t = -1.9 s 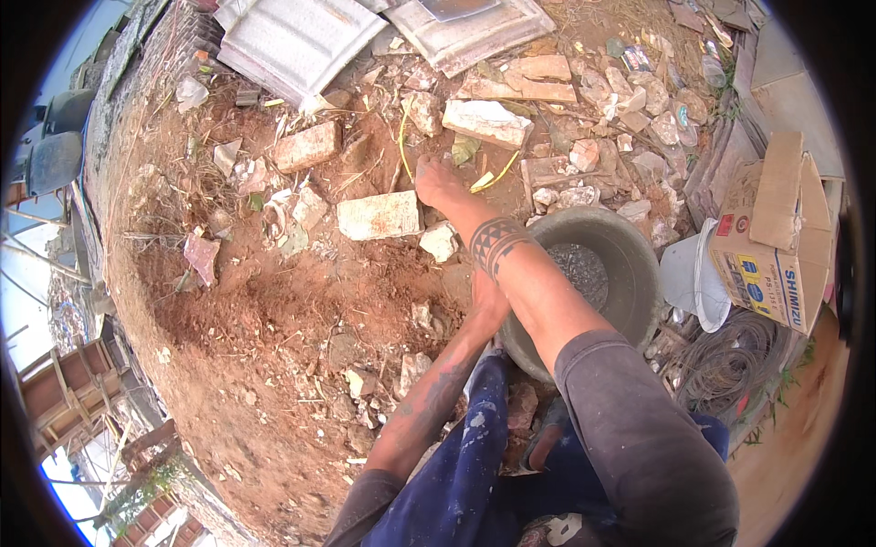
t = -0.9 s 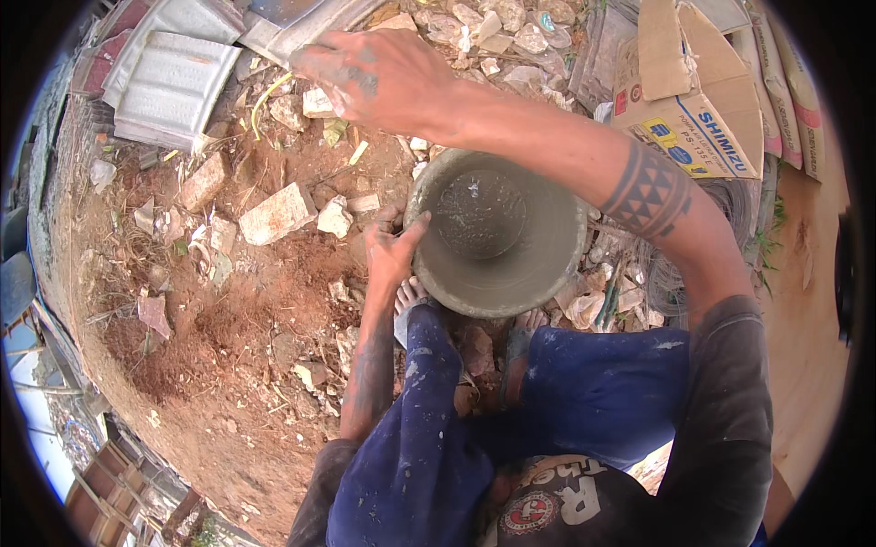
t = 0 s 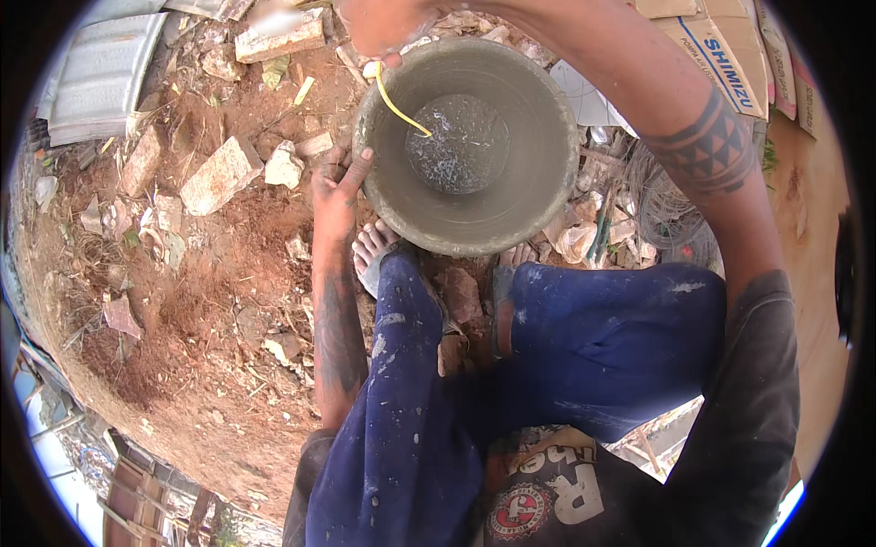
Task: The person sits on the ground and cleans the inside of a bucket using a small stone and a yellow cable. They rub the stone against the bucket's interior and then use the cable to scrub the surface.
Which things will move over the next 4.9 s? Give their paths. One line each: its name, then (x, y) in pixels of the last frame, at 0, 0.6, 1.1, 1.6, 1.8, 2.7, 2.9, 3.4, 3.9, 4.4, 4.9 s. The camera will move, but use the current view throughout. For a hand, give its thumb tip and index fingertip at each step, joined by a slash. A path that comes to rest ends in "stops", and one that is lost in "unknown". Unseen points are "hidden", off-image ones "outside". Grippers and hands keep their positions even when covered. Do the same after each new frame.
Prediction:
grey cement-coated bucket: (465, 148) (452, 151) (457, 151) (458, 159) (448, 164) (435, 161) (447, 161) (455, 158) (473, 159) (486, 164) (451, 159)
yellow cable with handle grip: (381, 75) (308, 67) (280, 78) (300, 114) (301, 135) (390, 82) (457, 94) (460, 132) (637, 222) (611, 265) (637, 117)
left hand: (369, 153)/(366, 134) (363, 156)/(354, 136) (380, 136)/(341, 142) (386, 129)/(339, 139) (370, 134)/(329, 146) (342, 147)/(323, 146) (359, 148)/(347, 150) (377, 149)/(364, 143) (502, 231)/(493, 207) (513, 236)/(492, 236) (409, 111)/(389, 86)
right hand: (397, 51)/(395, 40) (286, 79)/(288, 72) (269, 86)/(270, 81) (247, 104)/(249, 97) (255, 114)/(266, 99) (331, 101)/(345, 101) (400, 84)/(406, 107) (479, 145)/(467, 132) (664, 238)/(662, 240) (630, 296)/(654, 303) (621, 120)/(593, 125)

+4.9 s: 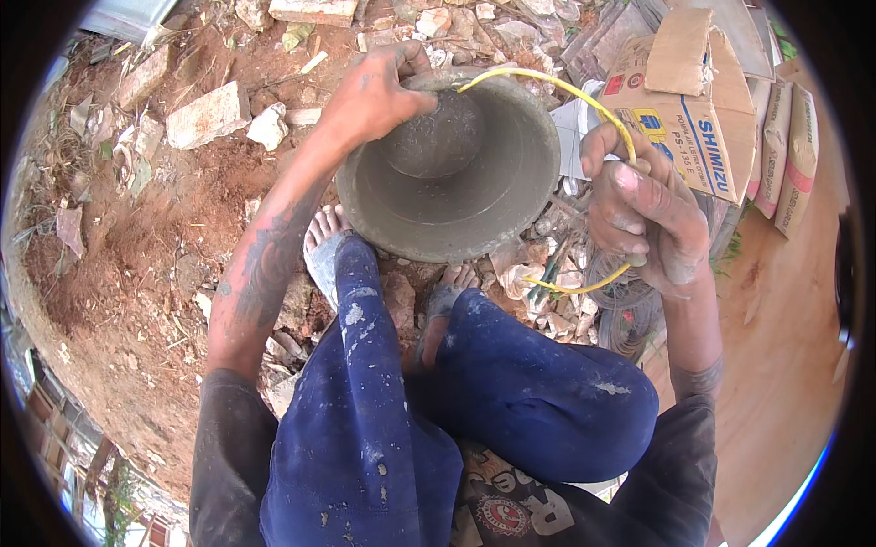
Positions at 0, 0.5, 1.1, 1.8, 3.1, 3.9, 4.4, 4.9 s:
grey cement-coated bucket: (449, 164) (456, 92) stops
yellow cable with handle grip: (632, 171) (601, 171) (629, 199) (625, 179) (604, 165) (622, 131) (617, 131) (614, 127)
left hand: (427, 109)/(419, 81) (423, 228)/(410, 243) (458, 247)/(459, 209) (431, 220)/(435, 193) (411, 176)/(403, 179) (423, 164)/(430, 152) (414, 159)/(413, 139) (419, 169)/(415, 139)
right hand: (618, 169)/(591, 167) (592, 161)/(562, 114) (617, 200)/(597, 149) (621, 162)/(613, 124) (458, 199)/(448, 180) (486, 170)/(465, 158) (474, 162)/(458, 154) (467, 164)/(461, 158)

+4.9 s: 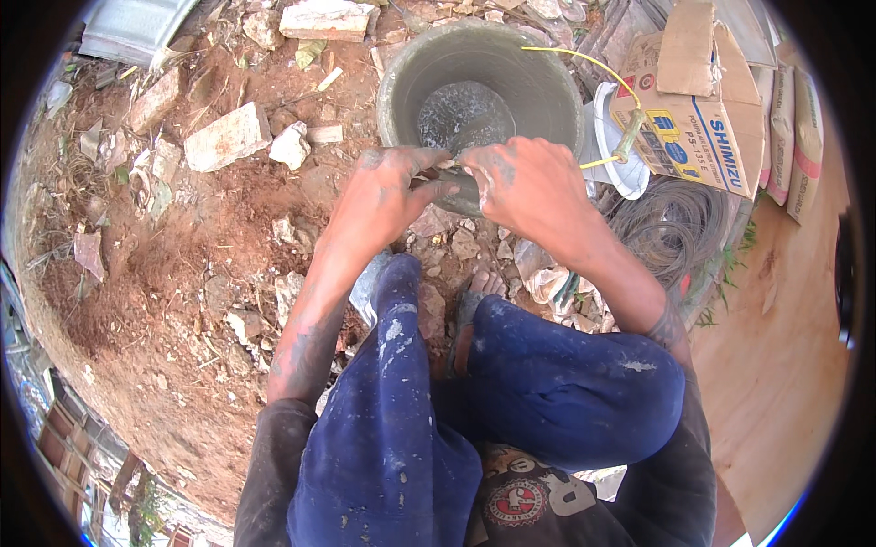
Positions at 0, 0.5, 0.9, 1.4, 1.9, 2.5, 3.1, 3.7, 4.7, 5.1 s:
grey cement-coated bucket: (480, 109) (480, 109) (480, 109) (485, 124) (486, 134) (486, 131) (486, 147) (496, 145) (511, 159) (510, 162)
yellow cable with handle grip: (631, 134) (627, 141) (604, 164) (585, 206) (596, 227) (593, 227) (582, 254) (592, 237) (583, 259) (582, 264)
left hand: (447, 185)/(440, 155) (444, 173)/(433, 153) (439, 187)/(441, 168) (428, 174)/(426, 179) (443, 212)/(447, 211) (441, 206)/(447, 208) (441, 215)/(447, 219) (465, 208)/(471, 213) (454, 200)/(471, 208) (450, 197)/(468, 207)
right hand: (493, 177)/(485, 172) (487, 170)/(477, 160) (470, 171)/(454, 152) (474, 220)/(464, 192) (487, 244)/(483, 217) (486, 250)/(485, 211) (476, 266)/(473, 229) (490, 260)/(484, 226) (481, 252)/(473, 215) (480, 260)/(476, 217)

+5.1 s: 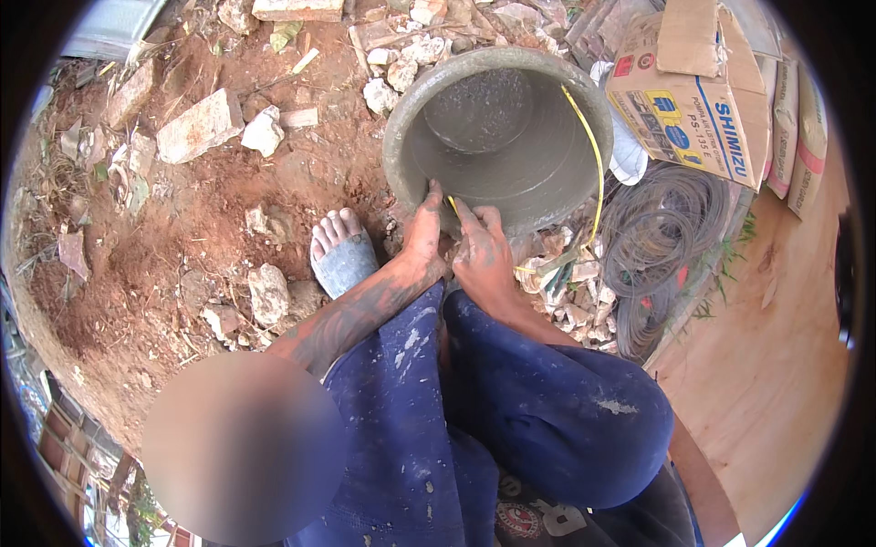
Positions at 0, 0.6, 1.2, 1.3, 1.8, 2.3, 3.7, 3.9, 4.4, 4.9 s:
grey cement-coated bucket: (497, 142) (485, 135) (493, 106) (493, 106) (470, 123) (458, 108) (466, 136) (468, 134) (483, 129) (493, 126)
yellow cable with handle grip: (575, 253) (580, 242) (600, 188) (598, 190) (590, 192) (582, 152) (596, 204) (598, 204) (606, 202) (608, 198)
left hand: (432, 181)/(453, 192) (427, 181)/(441, 187) (461, 241)/(450, 212) (454, 210)/(448, 174) (433, 218)/(454, 194) (439, 214)/(454, 173) (462, 252)/(468, 208) (459, 251)/(465, 212) (460, 243)/(470, 204) (467, 222)/(478, 203)
right hand: (464, 249)/(460, 202) (473, 262)/(465, 214) (487, 224)/(477, 184) (484, 223)/(476, 185) (497, 245)/(483, 208) (498, 224)/(484, 191) (503, 268)/(500, 246) (504, 270)/(499, 247) (503, 267)/(498, 220) (510, 246)/(509, 217)

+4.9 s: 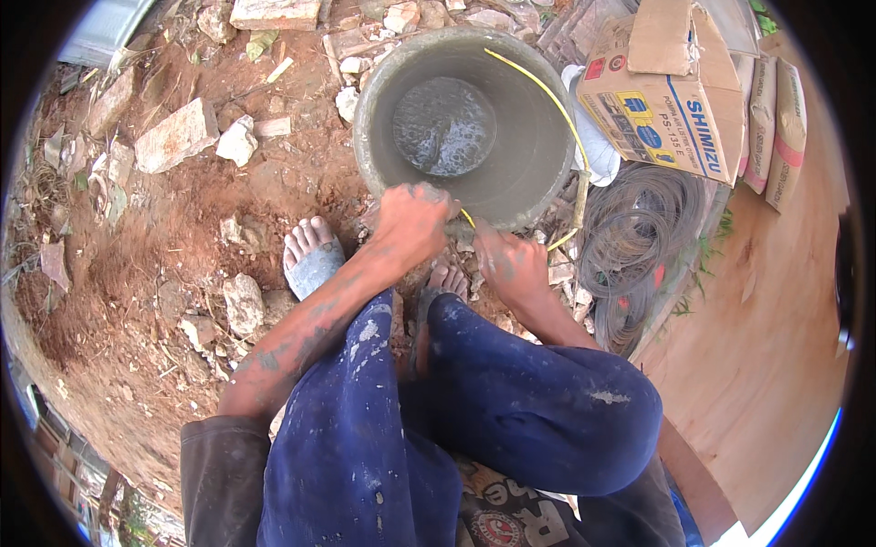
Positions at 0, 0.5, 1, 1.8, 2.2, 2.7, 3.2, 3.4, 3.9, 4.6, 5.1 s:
grey cement-coated bucket: (464, 131) (504, 143) (512, 166) (519, 183) (515, 183) (514, 199) (455, 150) (466, 150) (462, 160) (491, 138) (495, 170)
yellow cable with handle grip: (580, 200) (616, 202) (611, 244) (586, 272) (574, 272) (559, 283) (554, 205) (558, 216) (565, 227) (592, 195) (611, 165)
left hand: (439, 228)/(449, 208) (476, 234)/(474, 216) (456, 248)/(467, 234) (459, 250)/(459, 243) (448, 265)/(458, 239) (445, 264)/(464, 245) (419, 252)/(436, 224) (435, 257)/(446, 221) (439, 270)/(438, 237) (436, 220)/(465, 208) (557, 146)/(559, 122)
right hand: (483, 250)/(480, 222) (511, 250)/(514, 230) (510, 284)/(501, 237) (489, 290)/(500, 253) (488, 285)/(495, 256) (468, 284)/(475, 260) (473, 273)/(466, 241) (468, 268)/(465, 239) (471, 281)/(463, 246) (485, 258)/(492, 217) (577, 186)/(581, 168)

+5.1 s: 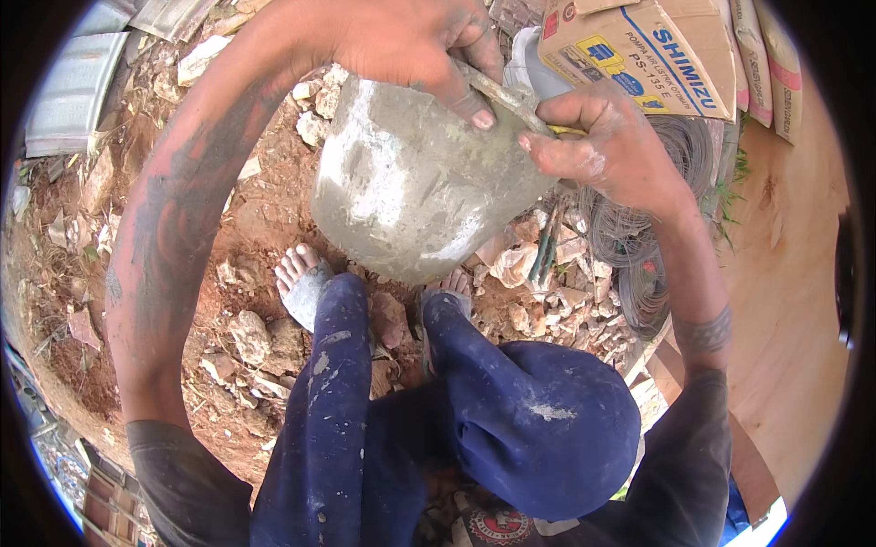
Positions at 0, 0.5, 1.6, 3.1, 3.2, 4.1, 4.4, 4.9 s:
grey cement-coated bucket: (431, 171) (406, 206) (353, 208) (336, 187) stops
yellow cable with handle grip: (568, 131) (504, 219) (507, 178) (472, 43) (463, 35) (476, 41) (485, 54) (476, 45)
green-handled pliers: (546, 246) (546, 246) (546, 246) (593, 314) (599, 321) (546, 423) (530, 396) (532, 376)
left hand: (486, 128)/(490, 100) (414, 196)/(445, 176) (321, 322)/(320, 271) (477, 119)/(459, 165) (477, 110)/(464, 159) (501, 96)/(498, 148) (485, 91)/(481, 139) (489, 90)/(485, 145)
right hand: (526, 166)/(539, 143) (475, 192)/(475, 214) (386, 275)/(377, 272) (587, 334)/(593, 332) (596, 341)/(600, 341) (565, 445)/(562, 443) (519, 419)/(530, 393) (531, 393)/(547, 373)

